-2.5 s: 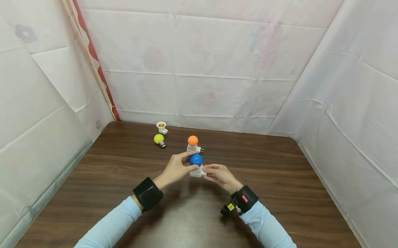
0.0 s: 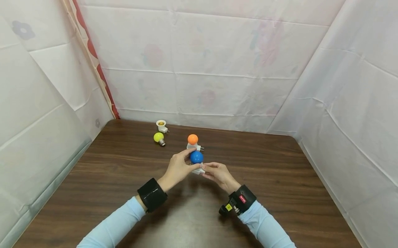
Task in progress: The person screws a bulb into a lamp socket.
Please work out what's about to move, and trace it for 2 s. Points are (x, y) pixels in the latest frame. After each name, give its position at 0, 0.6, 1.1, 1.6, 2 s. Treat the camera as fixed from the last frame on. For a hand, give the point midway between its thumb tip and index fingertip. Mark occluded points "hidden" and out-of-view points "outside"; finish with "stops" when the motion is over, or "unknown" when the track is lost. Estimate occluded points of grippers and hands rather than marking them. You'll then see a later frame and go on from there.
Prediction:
blue light bulb: (197, 158) (196, 159) (195, 164) (192, 166) (189, 164)
left hand: (194, 158) (193, 159) (192, 164) (189, 166) (186, 165)
right hand: (197, 167) (196, 169) (195, 173) (190, 179) (189, 177)

